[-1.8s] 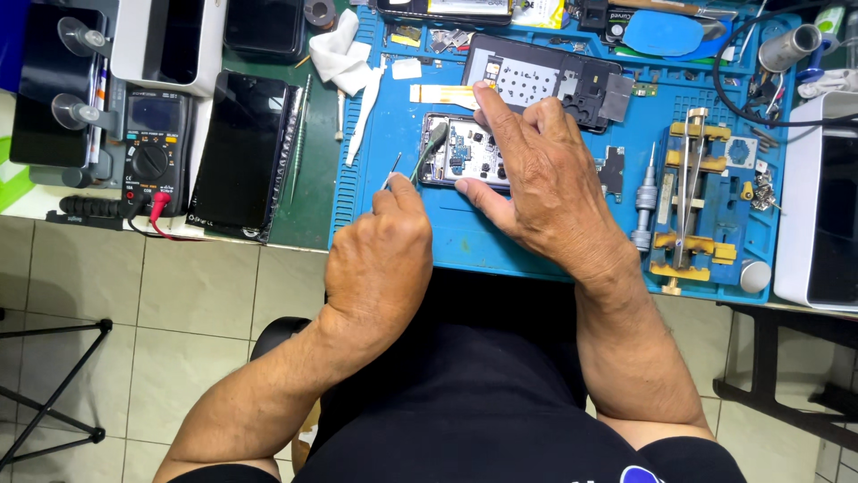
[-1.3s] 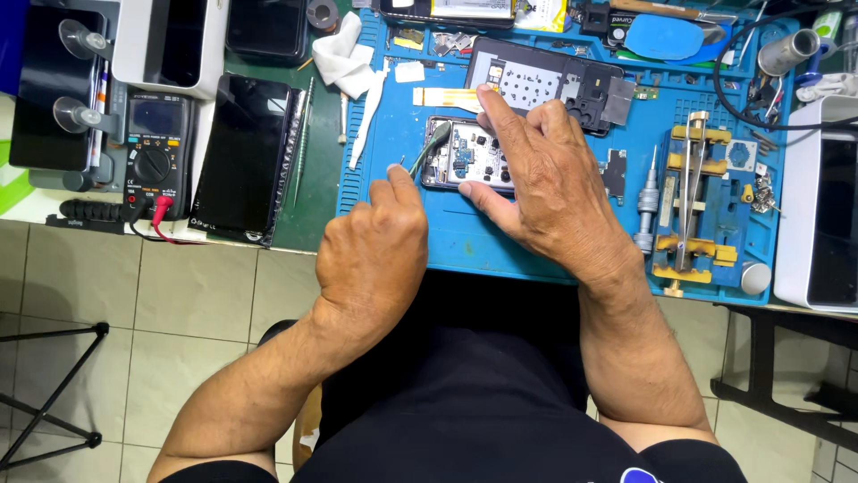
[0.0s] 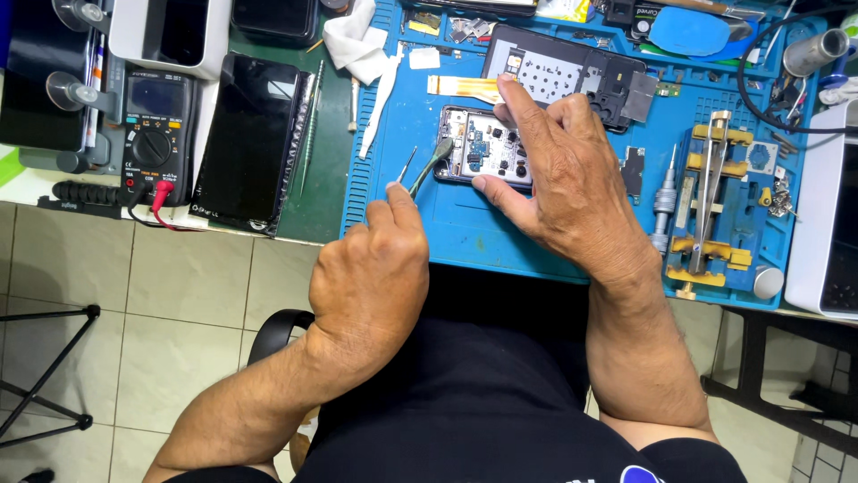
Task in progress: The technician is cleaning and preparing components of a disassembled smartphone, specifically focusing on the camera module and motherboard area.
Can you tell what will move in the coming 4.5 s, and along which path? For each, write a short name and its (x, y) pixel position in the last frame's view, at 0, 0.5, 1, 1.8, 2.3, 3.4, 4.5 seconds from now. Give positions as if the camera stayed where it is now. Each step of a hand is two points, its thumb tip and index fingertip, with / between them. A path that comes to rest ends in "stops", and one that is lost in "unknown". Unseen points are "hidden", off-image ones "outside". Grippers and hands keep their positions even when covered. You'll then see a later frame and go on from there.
green toothbrush: (420, 180) (419, 171) (409, 198) (404, 182) (409, 173) (406, 144) (411, 144)
left hand: (387, 210)/(391, 190) (387, 204)/(392, 176) (370, 231)/(380, 198) (347, 208)/(369, 193) (355, 204)/(378, 174) (380, 205)/(385, 151) (388, 196)/(390, 154)

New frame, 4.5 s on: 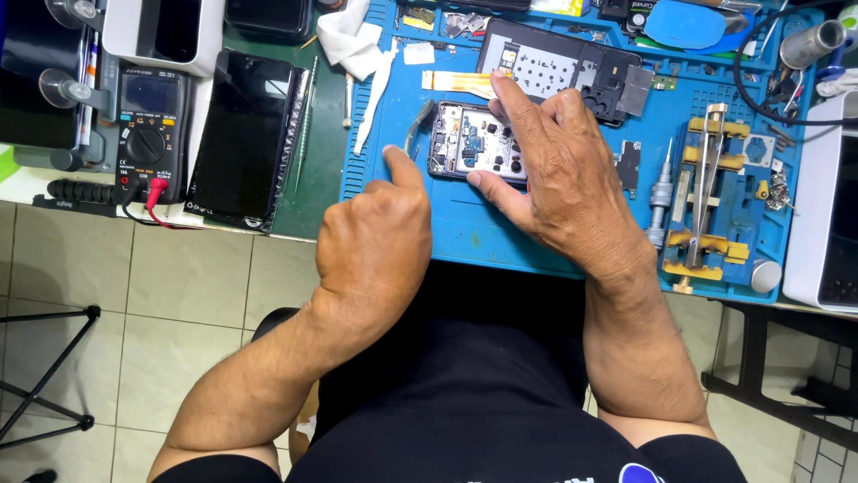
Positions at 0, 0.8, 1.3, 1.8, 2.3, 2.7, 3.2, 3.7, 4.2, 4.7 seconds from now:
green toothbrush: (409, 140) (393, 182) (404, 197) (360, 159) (358, 157) (384, 185) (407, 175) (448, 158) (440, 151) (440, 171)
left hand: (386, 191)/(388, 149) (373, 217)/(368, 181) (368, 253)/(384, 194) (339, 184)/(341, 150) (338, 177)/(340, 143) (357, 204)/(363, 166) (375, 199)/(387, 156) (426, 173)/(460, 142) (436, 167)/(428, 152) (434, 190)/(409, 199)
right hand: (469, 178)/(501, 75) (470, 178)/(502, 77) (470, 179)/(499, 77) (470, 171)/(498, 63) (471, 171)/(496, 63) (469, 170)/(495, 64) (469, 177)/(498, 66) (473, 178)/(517, 60) stops

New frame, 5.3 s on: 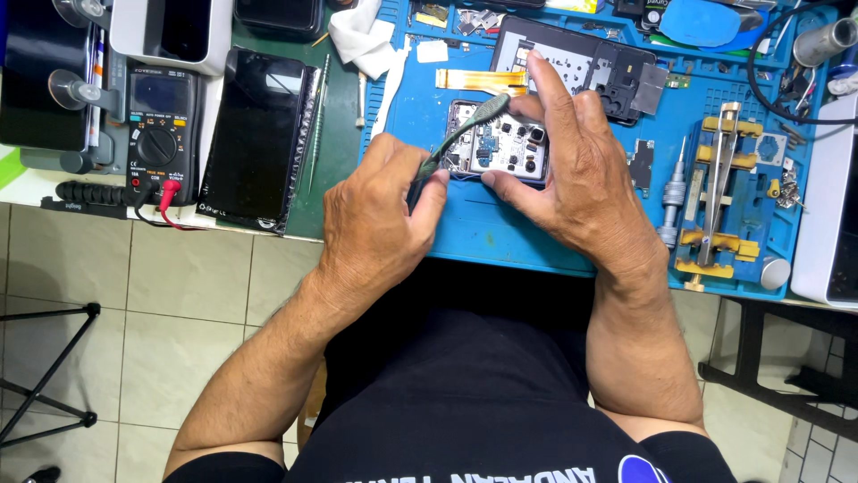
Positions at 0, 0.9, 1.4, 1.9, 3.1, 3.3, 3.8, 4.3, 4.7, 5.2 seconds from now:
green toothbrush: (441, 150) (433, 193) (372, 157) (341, 123) (319, 151) stops
wooden-handled small brush: (362, 83) (362, 83) (362, 83) (362, 83) (362, 83) (362, 83) (362, 83) (428, 129) (522, 219) (521, 148)
left hand: (440, 176)/(425, 171) (394, 250)/(413, 185) (362, 186)/(350, 169) (317, 152)/(327, 136) (273, 150)/(275, 134) (356, 136)/(351, 128) (370, 109)/(342, 120) (358, 184)/(351, 194) (443, 235)/(433, 257) (430, 177)/(424, 172)
right hand: (487, 176)/(535, 60) (486, 176)/(534, 58) (486, 178)/(535, 60) (485, 184)/(530, 74) (786, 11)/(795, 24) (763, 32)/(770, 41) (672, 93)/(677, 101) (492, 186)/(486, 146) (482, 243)/(475, 224) (481, 155)/(483, 146)

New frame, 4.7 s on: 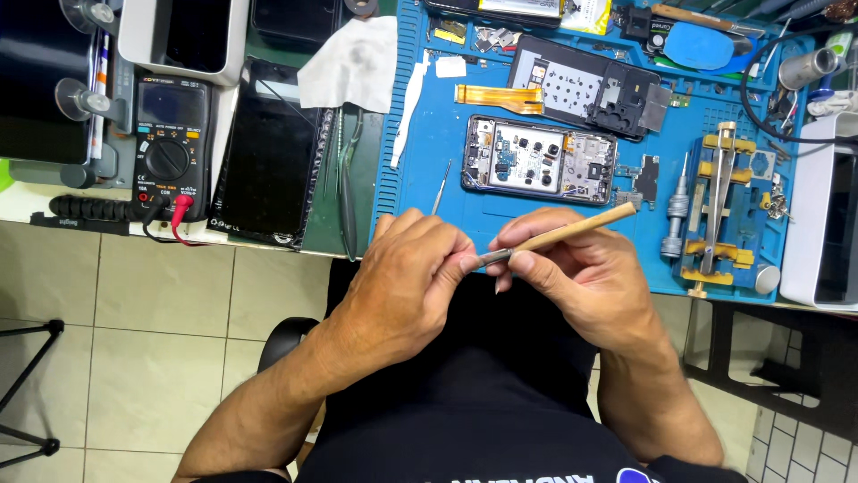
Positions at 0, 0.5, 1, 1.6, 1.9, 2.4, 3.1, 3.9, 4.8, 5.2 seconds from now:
wooden-handled small brush: (552, 236) (547, 167) (517, 169) (512, 162) (511, 165) (512, 162) (511, 159) (529, 154) (513, 157) (515, 161)
left hand: (474, 252)/(462, 273) (457, 194)/(451, 189) (454, 199)/(458, 184) (454, 199)/(458, 184) (457, 202)/(460, 187) (452, 200)/(460, 185) stops
right hand: (516, 260)/(507, 242) (509, 174)/(511, 164) (491, 179)/(493, 163) (486, 171)/(488, 161) (486, 174)/(486, 164) (483, 175)/(486, 165) (485, 172)/(487, 164) (497, 165)/(501, 156) (486, 173)/(490, 164) (486, 177)/(490, 168)

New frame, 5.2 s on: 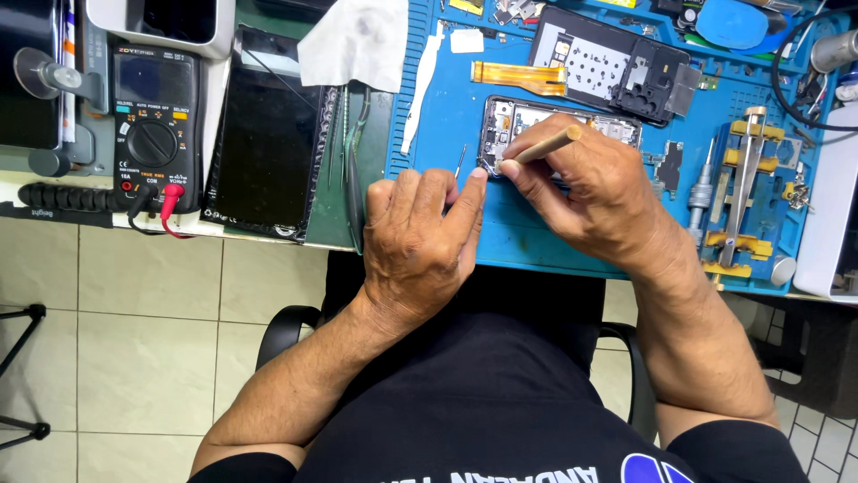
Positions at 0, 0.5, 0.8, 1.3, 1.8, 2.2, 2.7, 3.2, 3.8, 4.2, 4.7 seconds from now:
wooden-handled small brush: (539, 150) (539, 147) (538, 146) (538, 147) (540, 145) (539, 142) (535, 142) (558, 128) (539, 142) stops
right hand: (507, 167)/(512, 157) (507, 165)/(512, 155) (509, 165)/(512, 156) (506, 165)/(510, 155) (508, 165)/(511, 155) (508, 156)/(508, 149) (506, 156)/(510, 149) (521, 144)/(524, 136) (510, 155)/(513, 148) (509, 162)/(513, 150) (509, 164)/(513, 155)

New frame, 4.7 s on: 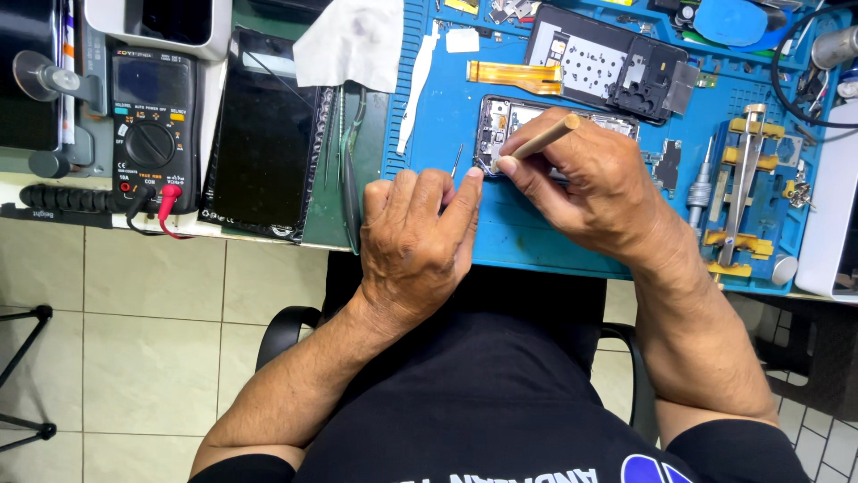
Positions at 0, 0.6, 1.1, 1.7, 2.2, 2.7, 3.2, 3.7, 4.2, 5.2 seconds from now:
wooden-handled small brush: (536, 142) (556, 131) (533, 147) (534, 145) (535, 145) (604, 120) (651, 165) (644, 175) (652, 176) (659, 179)
white cleaning cloth: (350, 46) (350, 46) (350, 46) (350, 46) (350, 46) (376, 38) (425, 112) (446, 218) (499, 208) (511, 198)
left hand: (469, 185)/(475, 175) (470, 184)/(474, 173) (470, 185)/(474, 175) (471, 184)/(472, 179) (468, 186)/(474, 176) (369, 55)/(354, 17) (411, 96)/(403, 102) (453, 193)/(467, 179) (459, 162)/(482, 178) (497, 159)/(491, 163)
right hand: (504, 164)/(507, 154) (518, 144)/(522, 136) (503, 158)/(506, 152) (502, 167)/(508, 158) (503, 164)/(507, 155) (550, 135)/(549, 132) (590, 171)/(589, 164) (591, 178)/(590, 174) (597, 178)/(593, 174) (605, 179)/(605, 172)

